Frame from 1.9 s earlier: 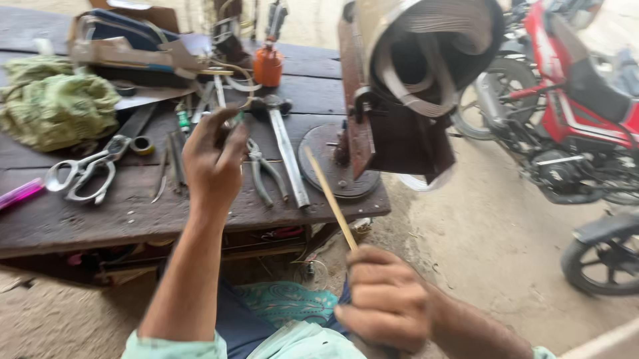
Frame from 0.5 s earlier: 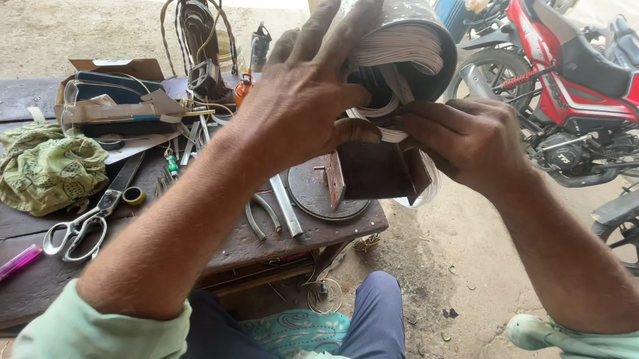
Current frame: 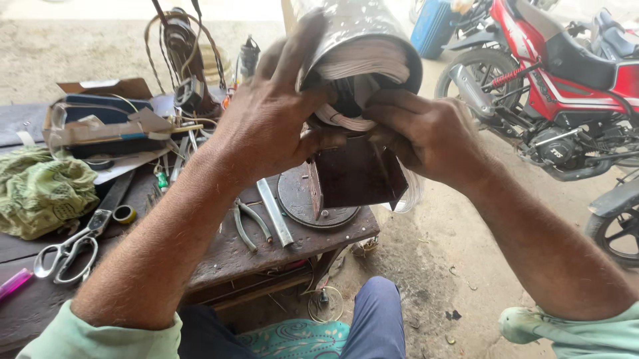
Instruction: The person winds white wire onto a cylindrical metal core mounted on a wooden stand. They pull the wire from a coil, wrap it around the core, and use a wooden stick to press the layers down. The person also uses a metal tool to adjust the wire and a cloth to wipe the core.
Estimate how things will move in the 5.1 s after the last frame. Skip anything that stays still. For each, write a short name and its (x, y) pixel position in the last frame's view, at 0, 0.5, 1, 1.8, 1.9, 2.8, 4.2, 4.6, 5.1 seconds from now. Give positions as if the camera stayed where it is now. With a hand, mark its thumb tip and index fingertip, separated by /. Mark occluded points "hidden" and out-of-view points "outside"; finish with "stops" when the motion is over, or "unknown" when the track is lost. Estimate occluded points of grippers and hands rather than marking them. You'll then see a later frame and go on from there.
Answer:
cylindrical metal motor core with white windings: (357, 60) (353, 64) (352, 76) (349, 66) (349, 65) (351, 70) (358, 79) (357, 103) (355, 97)
short bent piece of tie wire: hidden hidden hidden (329, 134) (330, 154) (328, 179) stops
left hand: (339, 136)/(329, 95) (355, 148)/(328, 108) (333, 147)/(322, 107) (323, 153)/(327, 149) (326, 176)/(322, 174) (335, 146)/(324, 115) (337, 128)/(322, 51) (334, 145)/(310, 74) (423, 277)/(466, 202)
right hand: (367, 135)/(370, 115) (356, 139)/(369, 120) (356, 134)/(366, 120) (357, 134)/(365, 117) (355, 139)/(365, 120) (366, 134)/(362, 120) (372, 125)/(404, 78) (284, 264)/(299, 250) (238, 235)/(248, 229)

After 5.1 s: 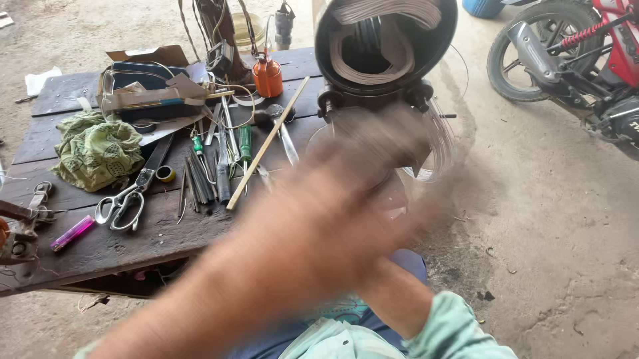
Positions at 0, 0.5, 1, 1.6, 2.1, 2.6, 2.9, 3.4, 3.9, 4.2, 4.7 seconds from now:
cylindrical metal motor core with white windings: (384, 38) (384, 38) (411, 28) (439, 20) (437, 19) (406, 33) (390, 37) (390, 37) (390, 37) (390, 37) (406, 22)
grey-handled pliers: (265, 176) (371, 174) (474, 102) (467, 67) (504, 148) (340, 245) (312, 242) (301, 194) (331, 239) (435, 95) (432, 77)
translucent white insulation strip: (395, 45) (395, 45) (395, 45) (413, 50) (407, 99) (307, 197) (275, 205) (265, 166) (279, 179) stops
left hand: (448, 238)/(506, 144) (505, 229)/(556, 194) (379, 100)/outside (386, 62)/outside (394, 82)/outside (385, 78)/outside (293, 152)/(289, 133) (287, 185)/(277, 174) (276, 167)/(269, 154) (323, 105)/(292, 49) (375, 78)/outside
right hand: (268, 197)/(278, 192) (403, 251)/(372, 232) (473, 151)/(488, 124) (492, 91)/(508, 85) (522, 203)/(551, 181) (352, 262)/(363, 264) (313, 258)/(322, 263) (315, 209)/(320, 203) (356, 265)/(353, 255) (461, 125)/(476, 104) (450, 90)/(474, 62)

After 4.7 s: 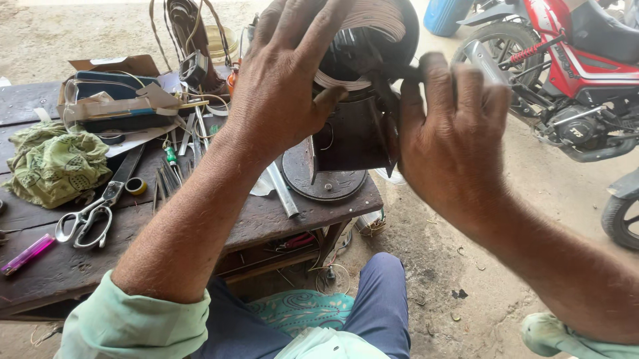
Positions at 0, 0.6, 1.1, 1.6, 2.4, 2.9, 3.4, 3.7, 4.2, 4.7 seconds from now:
cylindrical metal motor core with white windings: (367, 40) (362, 57) (355, 62) (356, 60) (376, 52) (353, 48) stops
grey-handled pliers: (391, 88) (386, 56) (385, 63) (382, 63) (394, 96) (412, 265) (310, 220) (311, 206) (314, 210) (304, 186)
translucent white insulation strip: hidden hidden hidden hidden (337, 72) (287, 205) (252, 187) (256, 177) (249, 166) (265, 176)
left hand: (343, 89)/outside (342, 85)/(342, 12) (342, 81)/(338, 15) (344, 84)/(339, 14) (347, 100)/(354, 1) (223, 176)/(198, 62) (263, 231)/(270, 198) (265, 207)/(271, 190) (263, 190)/(262, 169) (288, 144)/(276, 112)
right hand: (408, 99)/(427, 75) (395, 76)/(398, 75) (389, 69)/(389, 63) (377, 68)/(384, 55) (411, 141)/(434, 136) (441, 305)/(448, 278) (319, 237)/(330, 232) (319, 218)/(322, 227) (319, 228)/(328, 219) (370, 152)/(376, 138)

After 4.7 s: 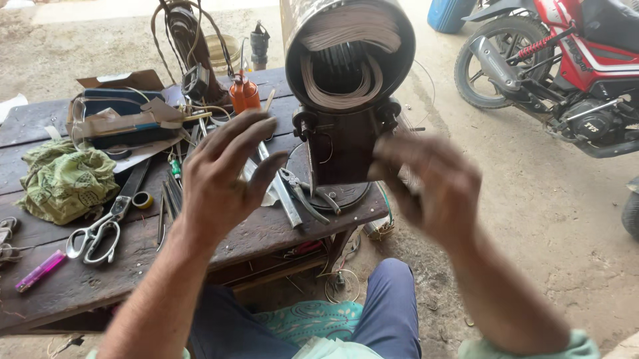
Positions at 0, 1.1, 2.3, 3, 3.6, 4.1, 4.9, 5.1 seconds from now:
cylindrical metal motor core with white windings: (347, 48) (349, 52) (345, 40) (332, 46) (358, 32) (358, 32) (358, 32) (352, 36)
brown swivel stand: (344, 150) (344, 150) (344, 150) (330, 152) (358, 160) stops
left hand: (285, 158)/(271, 127) (305, 91)/(305, 91) (331, 101)/(311, 79) (299, 91)/outside (210, 20)/(196, 4) (267, 132)/(263, 125) (329, 148)/(310, 121) (345, 144)/(350, 75)
right hand: (369, 166)/(375, 150) (368, 105)/(380, 94) (392, 85)/(420, 62) (351, 103)/(372, 61) (477, 102)/(468, 100) (389, 193)/(381, 179) (392, 127)/(398, 91) (388, 123)/(372, 81)

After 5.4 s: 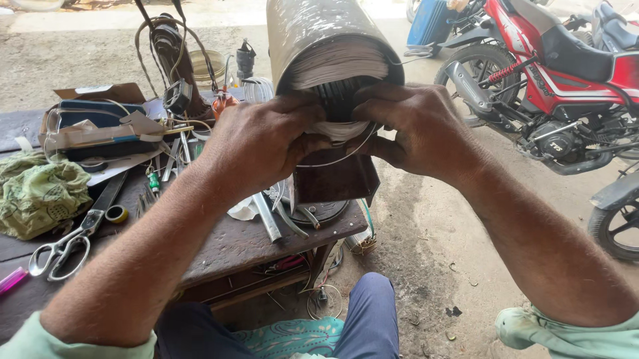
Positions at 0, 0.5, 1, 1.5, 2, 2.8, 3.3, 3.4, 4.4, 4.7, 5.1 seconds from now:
cylindrical metal motor core with white windings: (334, 60) (336, 71) (337, 70) (335, 73) (334, 61) (331, 55) (331, 58) (332, 60) (313, 83) stops
thin flat dark metal tool: hidden hidden hidden hidden hidden hidden hidden hidden hidden (148, 232) (130, 233)
left hand: (323, 145)/(321, 113) (314, 146)/(312, 136) (322, 158)/(315, 139) (310, 153)/(316, 131) (315, 154)/(318, 128) (316, 147)/(312, 132) (308, 152)/(315, 142) (313, 152)/(316, 152) (164, 243)/(153, 239) (164, 236)/(144, 238) (152, 236)/(147, 241)
right hand: (358, 150)/(357, 115) (361, 147)/(354, 128) (344, 148)/(353, 131) (350, 144)/(342, 130) (360, 146)/(348, 115) (358, 142)/(340, 123) (369, 149)/(360, 134) (370, 151)/(361, 137) (313, 309)/(310, 291) (326, 320)/(321, 300) (322, 327)/(312, 305)

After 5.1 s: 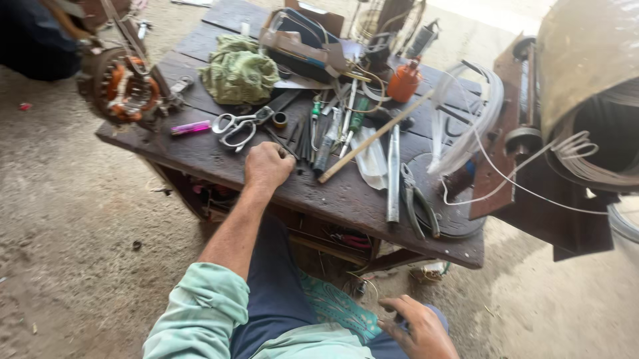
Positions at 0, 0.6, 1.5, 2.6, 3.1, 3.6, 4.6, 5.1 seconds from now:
cylindrical metal motor core with white windings: (594, 100) (594, 100) (594, 100) outside outside outside hidden hidden
thin flat dark metal tool: (281, 144) (279, 144) (422, 243) (607, 165) (580, 168) hidden hidden hidden
left hand: (294, 157)/(287, 157) (287, 156)/(282, 160) (367, 223)/(371, 212) (511, 167)/(558, 78) (508, 173)/(556, 85) (498, 165)/(569, 80) unknown
right hand: (382, 327)/(381, 301) (388, 318)/(385, 293) (445, 263)/(462, 239) (593, 183)/(620, 194) (566, 174)/(585, 181) (539, 168)/(562, 158) unknown

